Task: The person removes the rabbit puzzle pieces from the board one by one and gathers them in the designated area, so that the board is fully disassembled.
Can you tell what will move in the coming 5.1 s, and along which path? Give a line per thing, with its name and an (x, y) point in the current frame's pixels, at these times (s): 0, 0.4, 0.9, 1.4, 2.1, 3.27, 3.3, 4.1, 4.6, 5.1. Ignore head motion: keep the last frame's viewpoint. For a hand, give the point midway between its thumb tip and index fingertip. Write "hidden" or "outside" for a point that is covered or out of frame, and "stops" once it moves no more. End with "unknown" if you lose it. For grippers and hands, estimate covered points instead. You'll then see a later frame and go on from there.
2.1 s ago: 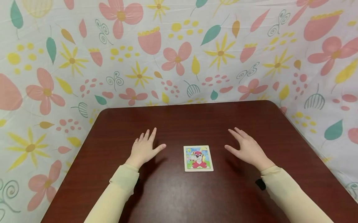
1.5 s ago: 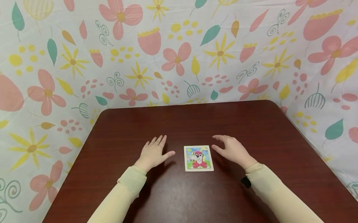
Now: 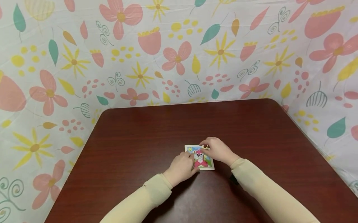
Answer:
blue corner puzzle piece with yellow sun: (190, 150) (190, 150) (190, 150) (190, 150) (189, 149) (189, 149) (189, 149) (189, 148) (194, 145) (206, 144)
right hand: (206, 149) (203, 149) (199, 147) (193, 148) (193, 149) (191, 147) (191, 148) (194, 145) (199, 140) (210, 140)

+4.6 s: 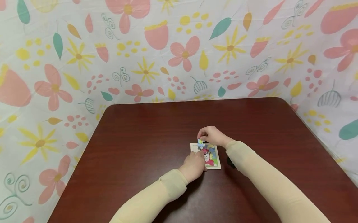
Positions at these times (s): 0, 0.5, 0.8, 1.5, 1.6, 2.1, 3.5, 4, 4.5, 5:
blue corner puzzle piece with yellow sun: (201, 144) (213, 143) (218, 145) (225, 145) stops
right hand: (205, 139) (216, 139) (222, 141) (229, 141) (229, 141) (228, 140) (204, 147) stops

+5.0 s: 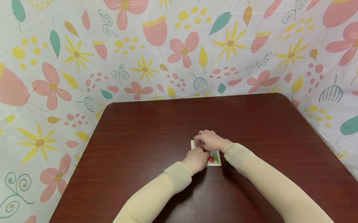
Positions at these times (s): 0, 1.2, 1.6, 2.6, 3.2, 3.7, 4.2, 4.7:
blue and pink edge puzzle piece: (200, 144) (209, 143) (221, 141) (238, 143) stops
right hand: (204, 146) (212, 138) (223, 137) (240, 139) (241, 140) (236, 136) (221, 138) (215, 143)

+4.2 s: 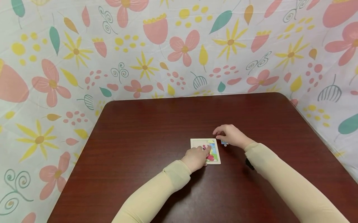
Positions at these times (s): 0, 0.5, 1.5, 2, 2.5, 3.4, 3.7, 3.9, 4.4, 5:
yellow and blue corner puzzle piece: (211, 143) (211, 143) (212, 145) (212, 145) (211, 145) (211, 144) (212, 144) (212, 143) (221, 142) (238, 139)
right hand: (221, 137) (214, 142) (215, 143) (213, 143) (214, 143) (213, 140) (214, 140) (214, 138) (223, 137) (242, 135)

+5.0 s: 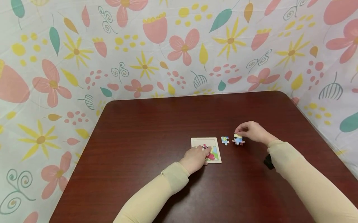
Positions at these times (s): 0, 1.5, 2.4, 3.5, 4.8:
yellow and blue corner puzzle piece: (238, 138) (253, 142) stops
left hand: (215, 156) (215, 157) (214, 155) (210, 163) (214, 160)
right hand: (242, 134) (256, 138) (244, 131) (204, 142) (201, 148)

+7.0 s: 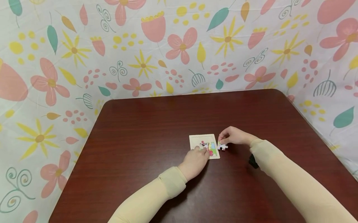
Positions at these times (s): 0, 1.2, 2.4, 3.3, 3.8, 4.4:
right hand: (226, 143) (229, 146) (207, 141) stops

